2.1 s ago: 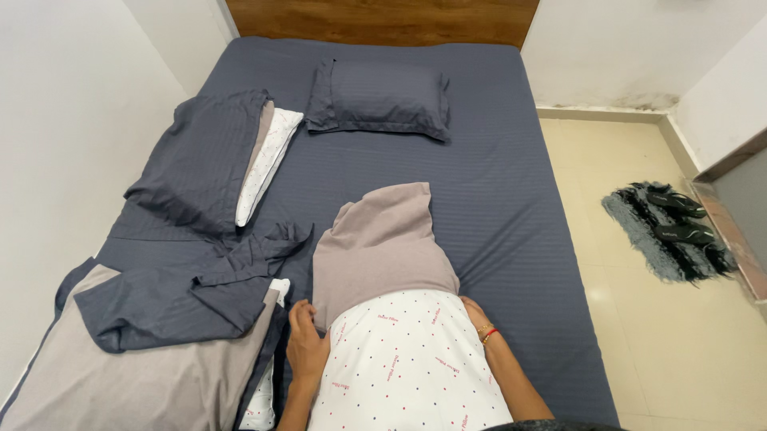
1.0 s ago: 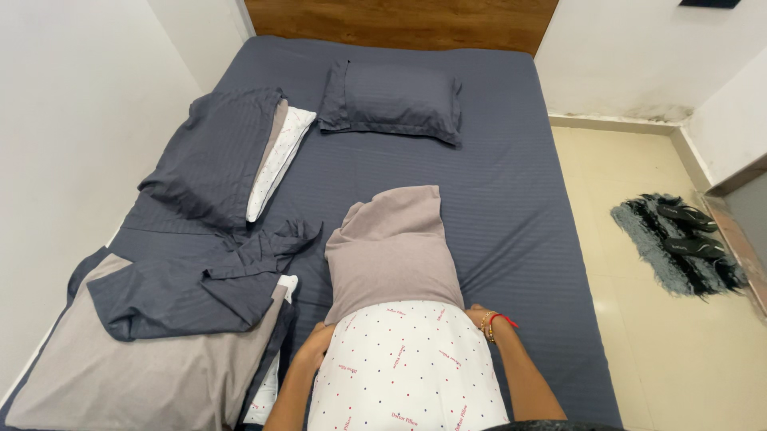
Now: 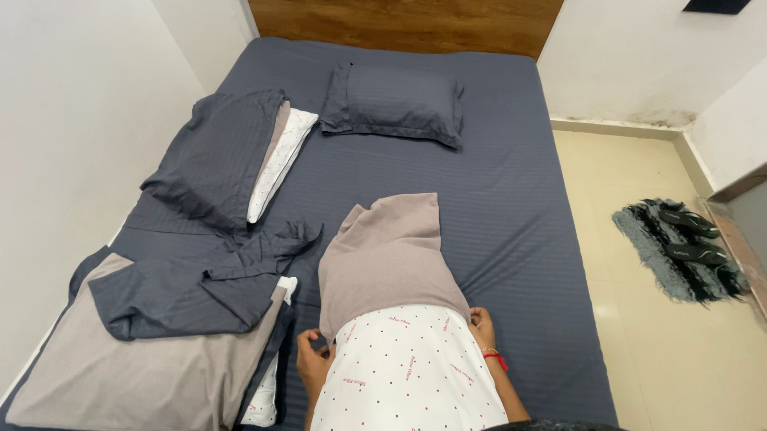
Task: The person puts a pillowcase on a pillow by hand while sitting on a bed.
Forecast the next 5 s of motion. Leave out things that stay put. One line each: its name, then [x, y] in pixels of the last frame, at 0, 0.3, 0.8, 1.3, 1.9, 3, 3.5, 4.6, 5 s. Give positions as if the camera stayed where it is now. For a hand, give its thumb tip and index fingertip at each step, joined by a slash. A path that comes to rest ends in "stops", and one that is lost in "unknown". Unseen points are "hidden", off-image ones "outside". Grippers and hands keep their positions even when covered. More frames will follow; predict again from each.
white dotted pillow: [405, 365] [402, 361] [407, 374] [407, 352] [338, 335] [404, 339] [405, 341] stops
taupe pillowcase: [391, 259] [394, 257] [398, 263] [392, 246] [372, 227] [395, 239] stops
left hand: [338, 344]/[318, 336] [326, 322]/[319, 307] [344, 346]/[336, 336] [367, 304]/[355, 275] [341, 262]/[338, 250] [363, 294]/[365, 286] [360, 282]/[359, 276] [378, 290]/[378, 280] [371, 284]/[372, 282]
right hand: [461, 316]/[467, 304] [471, 305]/[479, 293] [465, 323]/[467, 315] [441, 284]/[445, 260] [384, 298]/[393, 273] [433, 277]/[431, 265] [424, 280]/[430, 267] [420, 280]/[423, 281] [419, 274]/[423, 278]

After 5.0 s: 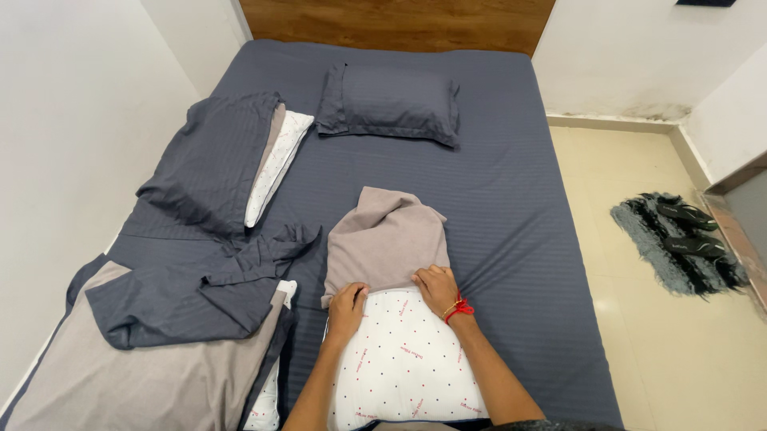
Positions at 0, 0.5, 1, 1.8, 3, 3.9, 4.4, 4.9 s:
white dotted pillow: [400, 351] [397, 356] [396, 364] [405, 361] [398, 368] [391, 344] [383, 353] [382, 357]
taupe pillowcase: [387, 243] [386, 243] [386, 245] [389, 257] [383, 268] [379, 237] [386, 249] [374, 255]
left hand: [366, 290]/[366, 288] [369, 298]/[370, 288] [369, 298]/[371, 296] [339, 322]/[333, 313] [329, 333]/[314, 316] [413, 281]/[416, 277] [344, 293]/[349, 289] [316, 306]/[314, 298]
right hand: [413, 277]/[417, 282] [392, 297]/[399, 279] [386, 293]/[384, 290] [450, 310]/[451, 305] [434, 316]/[429, 304] [453, 279]/[446, 270] [410, 304]/[412, 294] [441, 308]/[438, 295]

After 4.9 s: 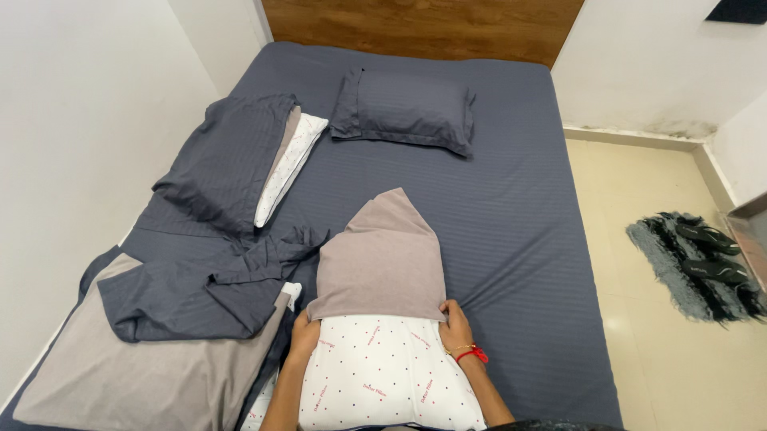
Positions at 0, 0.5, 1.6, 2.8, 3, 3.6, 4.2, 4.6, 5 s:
white dotted pillow: [383, 366] [403, 361] [403, 377] [398, 387] [401, 391] [399, 402] [400, 393] stops
taupe pillowcase: [381, 262] [389, 261] [396, 271] [387, 281] [385, 283] [389, 286] [392, 284] [386, 287] [385, 286]
left hand: [321, 310]/[319, 301] [339, 321]/[328, 301] [356, 331]/[364, 321] [323, 351]/[322, 325] [319, 362]/[316, 331] [352, 336]/[353, 321] [352, 326]/[349, 324] [355, 329]/[349, 322] [368, 317]/[363, 313]
right hand: [446, 321]/[444, 307] [461, 310]/[458, 297] [440, 327]/[435, 321] [479, 345]/[467, 320] [469, 345]/[469, 307] [413, 326]/[418, 327] [422, 310]/[425, 313] [417, 316]/[421, 300] [411, 314]/[412, 305]

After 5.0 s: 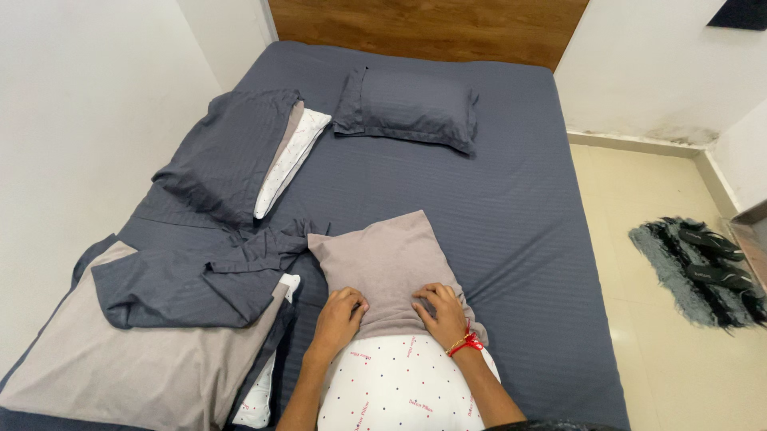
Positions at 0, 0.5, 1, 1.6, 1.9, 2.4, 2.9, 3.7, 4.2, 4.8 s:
white dotted pillow: [397, 381] [396, 384] [395, 380] [397, 376] [411, 384] [418, 386] [417, 388] [395, 389] stops
taupe pillowcase: [388, 277] [386, 275] [389, 277] [387, 275] [387, 278] [393, 284] [388, 285] [384, 290] [380, 290] [388, 284]
left hand: [370, 307]/[365, 303] [385, 318]/[382, 317] [349, 309]/[345, 312] [369, 296]/[359, 285] [397, 305]/[391, 291] [388, 306]/[379, 300] [383, 312]/[374, 317] [339, 331]/[340, 329] [337, 339]/[341, 341] [372, 315]/[370, 316]
right hand: [412, 305]/[414, 297] [410, 307]/[411, 298] [420, 299]/[425, 299] [434, 291]/[439, 298] [433, 306]/[439, 310] [463, 313]/[462, 322] [436, 306]/[445, 293] [405, 304]/[409, 303] [400, 312]/[404, 305] [403, 310]/[410, 309]

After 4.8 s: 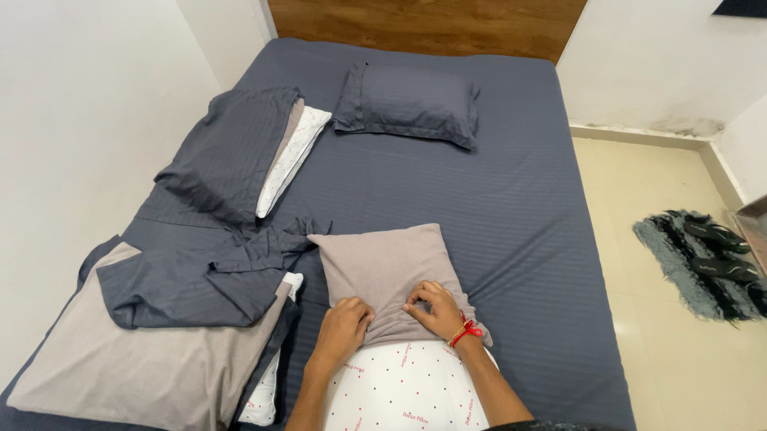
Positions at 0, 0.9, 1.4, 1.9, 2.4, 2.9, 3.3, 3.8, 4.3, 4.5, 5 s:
white dotted pillow: [401, 384] [405, 374] [405, 357] [402, 365] [400, 363] [406, 366] [418, 366] [420, 369] [412, 379] [404, 374] [406, 342]
taupe pillowcase: [387, 283] [390, 280] [383, 271] [377, 271] [378, 271] [380, 268] [382, 272] [383, 271] [390, 284] [388, 281] [393, 240]
left hand: [372, 314]/[370, 315] [341, 303]/[344, 288] [322, 307]/[321, 308] [386, 318]/[389, 297] [359, 305]/[363, 290] [391, 314]/[397, 299] [402, 328]/[386, 323] [417, 334]/[412, 311] [393, 310]/[379, 302] [350, 300]/[318, 287] [346, 283]/[335, 265]
right hand: [403, 308]/[410, 307] [448, 299]/[457, 276] [457, 299]/[463, 297] [424, 332]/[428, 290] [432, 315]/[439, 283] [413, 312]/[418, 298] [465, 320]/[462, 307] [463, 323]/[463, 313] [471, 355]/[464, 331] [465, 305]/[468, 299] [447, 278]/[467, 256]

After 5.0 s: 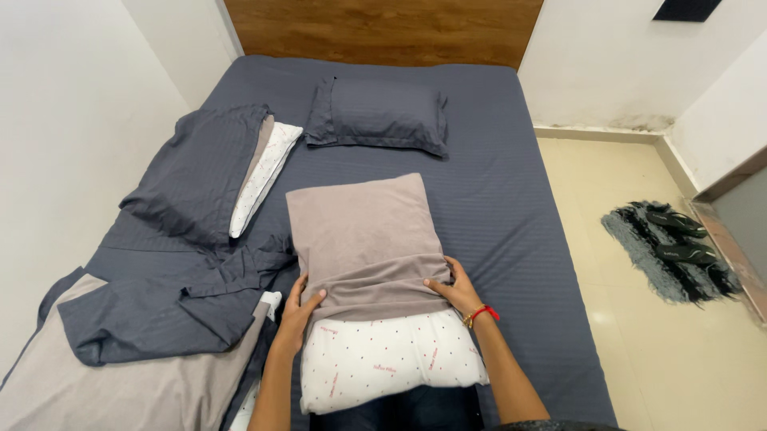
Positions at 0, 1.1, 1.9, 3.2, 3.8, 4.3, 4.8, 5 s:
white dotted pillow: [389, 351] [384, 341] [371, 341] [353, 324] [350, 325] [383, 331] [380, 335] [384, 339]
left hand: [323, 297]/[313, 279] [397, 363]/[410, 306] [409, 352]/[414, 305] [390, 300]/[394, 283] [399, 298]/[401, 281] [373, 316]/[368, 298] [366, 302]/[365, 291] [367, 311]/[362, 306]
right hand: [425, 282]/[444, 259] [438, 312]/[434, 305] [445, 302]/[450, 291] [443, 323]/[453, 295] [437, 342]/[433, 315] [417, 330]/[420, 316] [404, 319]/[407, 304] [405, 312]/[406, 306]

